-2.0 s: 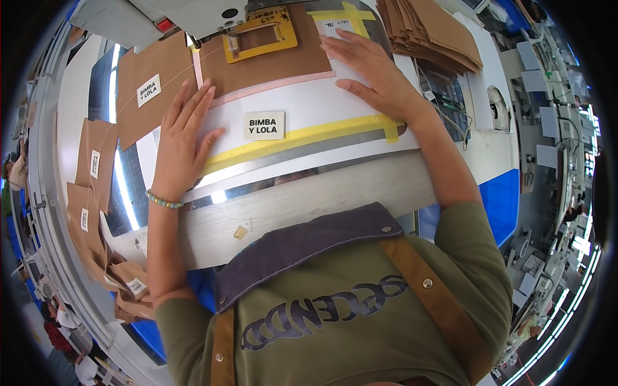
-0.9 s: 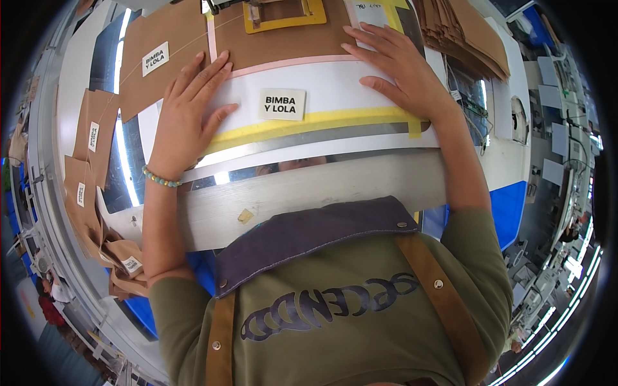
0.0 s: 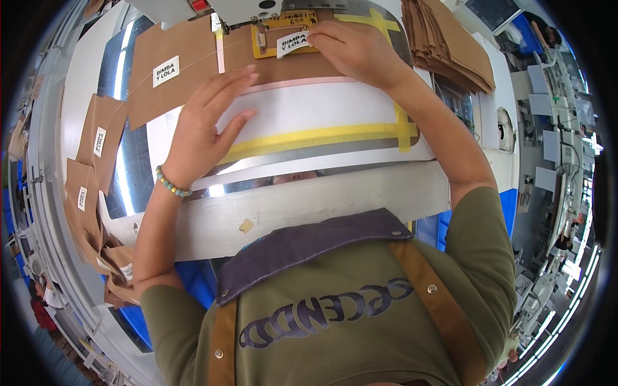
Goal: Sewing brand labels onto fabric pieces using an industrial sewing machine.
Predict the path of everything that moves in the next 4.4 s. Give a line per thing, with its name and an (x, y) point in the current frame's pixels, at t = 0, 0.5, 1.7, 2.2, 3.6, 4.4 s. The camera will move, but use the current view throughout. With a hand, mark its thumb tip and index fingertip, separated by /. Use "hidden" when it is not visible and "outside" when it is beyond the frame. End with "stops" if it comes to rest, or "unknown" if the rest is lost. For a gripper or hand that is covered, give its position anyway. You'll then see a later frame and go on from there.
white brand label: (295, 42) (285, 38) (277, 41) (270, 30) (261, 40) (261, 35)
left hand: (249, 112)/(254, 77) (269, 81)/(272, 44) (251, 79)/(252, 44) (231, 82)/(231, 46) (258, 72)/(265, 45) (255, 66)/(264, 41)
right hand: (320, 49)/(313, 42) (317, 47)/(302, 39) (304, 51)/(276, 46) (300, 40)/(273, 33) (377, 26)/(367, 15) (393, 21)/(387, 12)

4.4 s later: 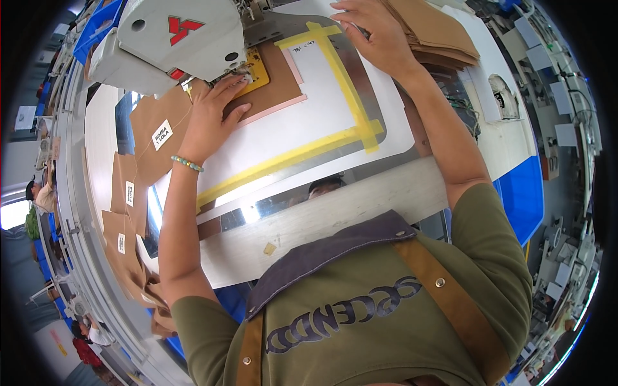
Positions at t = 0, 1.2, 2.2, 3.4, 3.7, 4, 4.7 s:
brown fabric piece: (256, 89) (241, 89) (164, 129) stops
white brand label: (241, 77) (233, 76) (161, 136) stops
brown fabric piece with label: (162, 132) (162, 132) (127, 186) (127, 193) stops
stack of white brand labels: (503, 100) (503, 100) (495, 93) (268, 123) (257, 134) (257, 132) (256, 137)
left hand: (243, 107)/(245, 83) (195, 121)/(200, 104) (138, 173)/(136, 167) (240, 159)/(236, 127) (258, 168)/(243, 116) (268, 161)/(246, 103) (269, 158)/(244, 102)
right hand: (348, 27)/(339, 20) (500, 77)/(505, 78) (492, 94)/(502, 100) (288, 138)/(283, 137) (278, 168)/(278, 155) (273, 136)/(267, 105) (276, 143)/(274, 133)

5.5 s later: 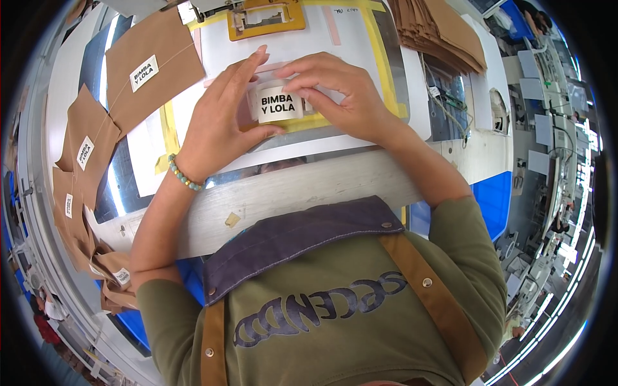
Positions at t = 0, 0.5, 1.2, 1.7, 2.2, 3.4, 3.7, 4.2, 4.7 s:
brown fabric piece: hidden hidden hidden (453, 22) (446, 18) (443, 5) (403, 7) (381, 5) (341, 9)
left hand: (274, 127)/(268, 48) (222, 87)/(207, 55) (161, 94)/(155, 55) (150, 91)/(150, 67) (189, 95)/(195, 74) (190, 107)/(198, 85) (234, 99)/(249, 72) (234, 98)/(247, 70) (258, 91)/(270, 59)
right hand: (297, 100)/(288, 93) (310, 123)/(287, 75) (424, 295)/(387, 277) (449, 45)/(450, 32) (442, 41)/(444, 32) (459, 12)/outside (354, 43)/(345, 37) (354, 49)/(342, 35) (313, 62)/(313, 60)

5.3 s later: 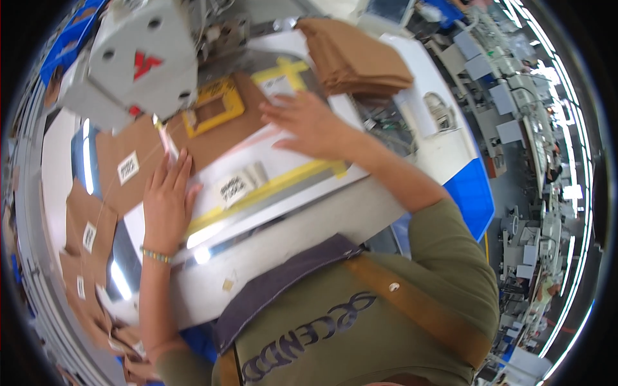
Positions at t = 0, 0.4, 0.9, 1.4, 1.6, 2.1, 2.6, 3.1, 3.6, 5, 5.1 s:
white brand label: (233, 189) (233, 189) (233, 189) (233, 189) (233, 189) (233, 189) (233, 189) (233, 189) (231, 186) (212, 114) (211, 115)
left hand: (192, 187)/(187, 157) (187, 190)/(179, 159) (191, 191)/(183, 159) (185, 192)/(179, 166) (191, 193)/(186, 165) (188, 196)/(183, 163) (188, 196)/(185, 164) (188, 194)/(183, 165) (190, 193)/(184, 164) (203, 149)/(200, 126) (202, 152)/(200, 127)
right hand: (277, 146)/(268, 116) (277, 159)/(262, 126) (281, 146)/(268, 112) (281, 151)/(264, 115) (284, 155)/(267, 121) (281, 148)/(265, 120) (282, 151)/(268, 124) (252, 195)/(239, 176) (244, 196)/(248, 180) (233, 121)/(222, 109) (232, 122)/(216, 113)

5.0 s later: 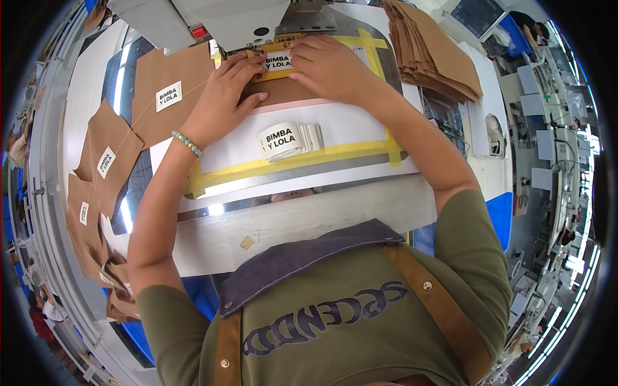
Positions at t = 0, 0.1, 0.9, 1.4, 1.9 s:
brown fabric piece: (282, 79) (282, 79) (282, 79) (279, 71) (287, 66)
white brand label: (279, 61) (278, 62) (277, 62) (272, 50) (276, 49)
left hand: (259, 94)/(262, 69) (257, 97)/(262, 71) (241, 102)/(245, 71) (227, 99)/(229, 71) (244, 95)/(245, 64)
right hand: (299, 75)/(290, 60) (297, 75)/(283, 62) (295, 72)/(275, 70) (284, 64)/(270, 53) (340, 50)/(329, 35)

